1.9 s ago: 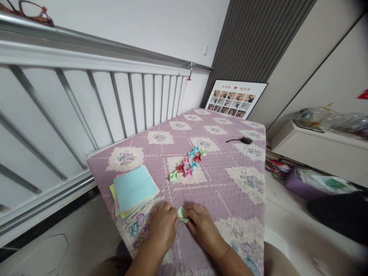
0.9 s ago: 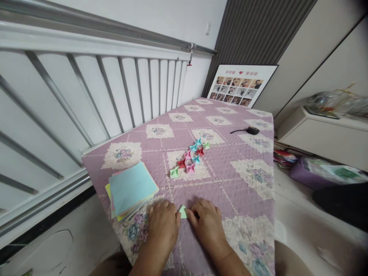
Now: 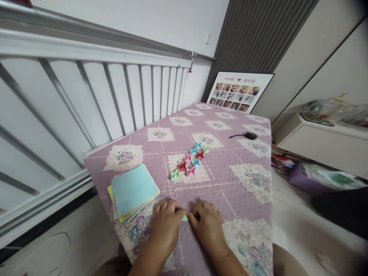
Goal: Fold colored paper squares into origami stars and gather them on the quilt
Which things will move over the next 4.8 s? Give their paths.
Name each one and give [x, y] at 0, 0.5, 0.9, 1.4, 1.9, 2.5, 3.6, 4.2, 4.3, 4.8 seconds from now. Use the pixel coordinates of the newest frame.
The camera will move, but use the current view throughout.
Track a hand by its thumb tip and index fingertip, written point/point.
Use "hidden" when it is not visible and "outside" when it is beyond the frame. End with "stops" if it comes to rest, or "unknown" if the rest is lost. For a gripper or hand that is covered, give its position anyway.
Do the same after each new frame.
light green folded origami paper: [185, 217] [187, 217] [183, 215] [181, 216] [185, 206] [181, 214] stops
left hand: [180, 214]/[187, 215] [178, 219]/[187, 213] [175, 218]/[184, 212] [176, 220]/[182, 214] [174, 212]/[177, 198] [179, 210]/[176, 217] [178, 214]/[177, 221] [184, 215]/[183, 218] [181, 215]/[183, 209] [181, 217]/[180, 220]
right hand: [189, 211]/[194, 217] [198, 212]/[195, 211] [189, 223]/[183, 216] [186, 218]/[182, 213] [190, 209]/[187, 213] [183, 210]/[184, 221] [187, 221]/[185, 226] [183, 226]/[181, 231] [184, 226]/[184, 232] [184, 219]/[188, 226]

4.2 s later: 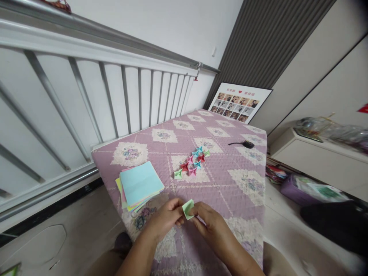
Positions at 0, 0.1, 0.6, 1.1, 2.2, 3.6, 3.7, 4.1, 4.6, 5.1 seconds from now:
light green folded origami paper: [189, 209] [189, 209] [188, 209] [186, 204] [187, 204] [226, 172] [225, 171] [224, 170] [225, 169] [228, 170]
left hand: [189, 207]/[188, 210] [187, 207]/[188, 203] [187, 208]/[186, 211] [188, 208]/[187, 206] [187, 209]/[187, 214] [227, 171]/[224, 175] [227, 171]/[224, 175] [226, 172]/[223, 175] [228, 171]/[225, 174] [229, 172]/[228, 174]
right hand: [189, 216]/[187, 220] [190, 216]/[189, 221] [190, 209]/[193, 217] [190, 204]/[194, 209] [190, 198]/[190, 205] [230, 167]/[227, 172] [230, 166]/[228, 172] [231, 165]/[228, 167] [230, 169]/[228, 169] [232, 168]/[231, 171]

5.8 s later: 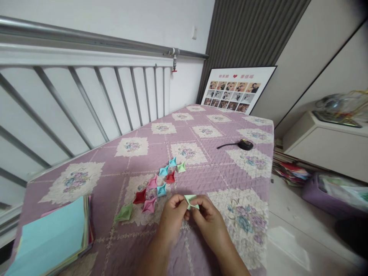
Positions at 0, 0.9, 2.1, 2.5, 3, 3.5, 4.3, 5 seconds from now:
right hand: [192, 206]/[191, 205] [193, 209]/[189, 208] [189, 202]/[189, 204] [190, 202]/[188, 205] [193, 200]/[191, 205] [197, 199]/[196, 204] [196, 204]/[193, 196] [195, 205]/[189, 201]

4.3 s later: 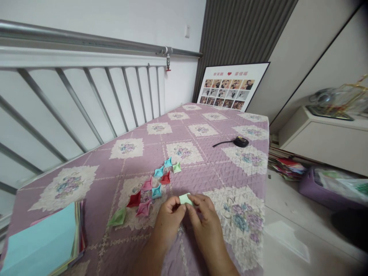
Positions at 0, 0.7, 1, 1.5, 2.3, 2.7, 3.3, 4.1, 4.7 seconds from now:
light green folded origami paper: [186, 199] [185, 201] [184, 202] [187, 203] [185, 212] [183, 214] [182, 209] [183, 210] [190, 212]
left hand: [185, 205]/[188, 206] [185, 206]/[185, 205] [185, 206]/[184, 208] [189, 208]/[187, 201] [185, 205]/[184, 209] [184, 205]/[182, 211] [179, 200]/[178, 208] [180, 201]/[180, 207] [185, 205]/[188, 205]
right hand: [190, 205]/[187, 197] [189, 205]/[184, 201] [188, 206]/[183, 205] [192, 205]/[190, 212] [187, 207]/[188, 218] [187, 208]/[187, 219] [187, 208]/[188, 217] [188, 208]/[193, 220] [196, 206]/[199, 220]

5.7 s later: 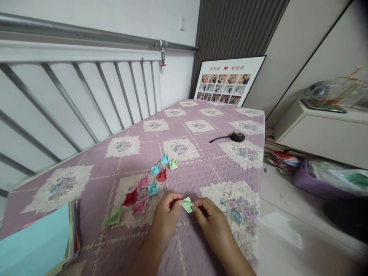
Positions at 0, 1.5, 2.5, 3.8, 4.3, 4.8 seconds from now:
light green folded origami paper: [187, 205] [191, 203] [187, 205] [188, 206] [120, 235] [123, 225]
left hand: [180, 201]/[184, 199] [176, 204]/[180, 206] [178, 208]/[183, 202] [172, 211]/[179, 210] [102, 253]/[110, 244] [108, 240]/[113, 232]
right hand: [194, 205]/[193, 210] [203, 203]/[202, 208] [194, 206]/[190, 205] [202, 194]/[201, 189] [184, 210]/[181, 204] [178, 213]/[175, 211]

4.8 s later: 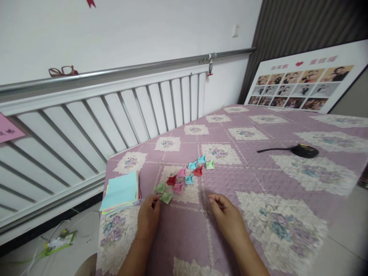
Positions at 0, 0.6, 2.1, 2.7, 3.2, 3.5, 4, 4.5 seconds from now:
light blue paper square: [120, 191] [120, 191] [123, 185] [122, 183] [140, 234] [146, 247] [146, 253] [149, 248]
left hand: [157, 201]/[160, 198] [157, 200]/[158, 196] [118, 200]/[121, 199] [115, 193]/[114, 195] [126, 258]/[132, 259] outside outside/[126, 246] outside/[139, 257]
right hand: [211, 199]/[208, 199] [210, 199]/[207, 199] [194, 213]/[193, 217] [194, 215]/[192, 217] [178, 240]/[170, 224] [167, 260]/[156, 256] [163, 255]/[159, 244] [164, 244]/[159, 222]

